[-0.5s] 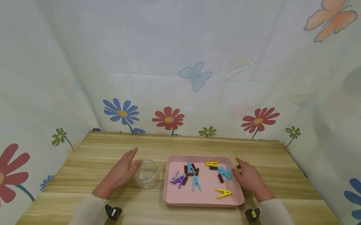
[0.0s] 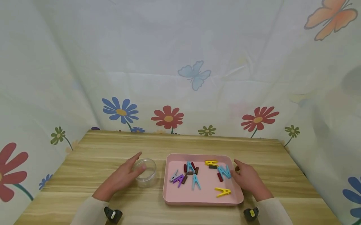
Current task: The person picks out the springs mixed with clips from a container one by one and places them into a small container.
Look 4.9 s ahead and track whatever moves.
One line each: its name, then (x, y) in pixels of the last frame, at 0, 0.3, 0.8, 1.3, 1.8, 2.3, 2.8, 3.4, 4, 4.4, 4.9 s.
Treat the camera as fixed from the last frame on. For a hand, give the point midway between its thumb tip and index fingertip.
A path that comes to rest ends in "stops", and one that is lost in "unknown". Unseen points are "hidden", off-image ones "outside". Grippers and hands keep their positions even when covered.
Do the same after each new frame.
left hand: (141, 157) (144, 162) (145, 168) (145, 166) (144, 165) (145, 168) (145, 168) unknown
right hand: (228, 164) (228, 166) (227, 167) (227, 166) (226, 165) (226, 166) (226, 164) (227, 163) (225, 163) (223, 164) (219, 166)

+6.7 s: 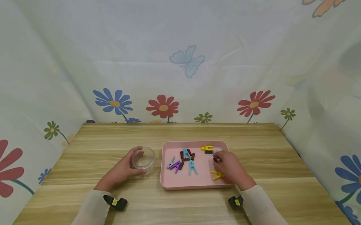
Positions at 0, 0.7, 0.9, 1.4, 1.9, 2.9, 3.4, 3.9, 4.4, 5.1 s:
dark red spring: (215, 160) (215, 160) (215, 160) (214, 161) (214, 161) (213, 161) (212, 161) (211, 160) (210, 160) (207, 159)
right hand: (209, 159) (209, 160) (209, 160) (207, 161) (206, 161) (207, 161) (207, 162) (205, 161) (203, 160) (200, 160)

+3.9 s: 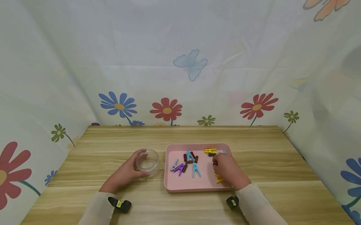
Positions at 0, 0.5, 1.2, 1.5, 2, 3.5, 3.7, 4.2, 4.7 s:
dark red spring: (215, 163) (214, 163) (210, 161) (208, 161) (206, 160) (197, 159) (195, 159) (192, 159) (189, 158)
right hand: (209, 164) (207, 163) (203, 162) (202, 162) (199, 161) (190, 160) (189, 160) (185, 158) (183, 159)

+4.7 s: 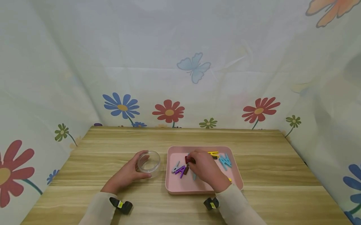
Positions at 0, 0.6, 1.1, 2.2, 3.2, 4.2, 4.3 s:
dark red spring: (191, 160) (188, 160) (185, 160) (180, 159) (177, 158) (170, 157) (169, 157)
right hand: (184, 161) (181, 160) (178, 160) (173, 159) (170, 158) (163, 157) (162, 157)

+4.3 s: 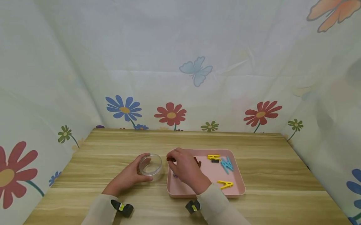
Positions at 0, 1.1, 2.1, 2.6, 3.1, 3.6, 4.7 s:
dark red spring: (171, 159) (164, 160) (156, 161) (155, 162) (154, 164) (147, 170) (147, 170)
right hand: (164, 160) (157, 160) (150, 160) (149, 162) (149, 163) (150, 162) (160, 158)

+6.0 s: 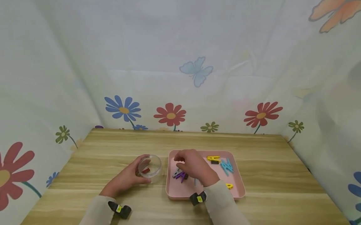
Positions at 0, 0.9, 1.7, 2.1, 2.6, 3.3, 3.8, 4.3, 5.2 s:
right hand: (172, 161) (176, 167) (178, 172) (178, 173) (179, 175) (179, 176) (181, 176) stops

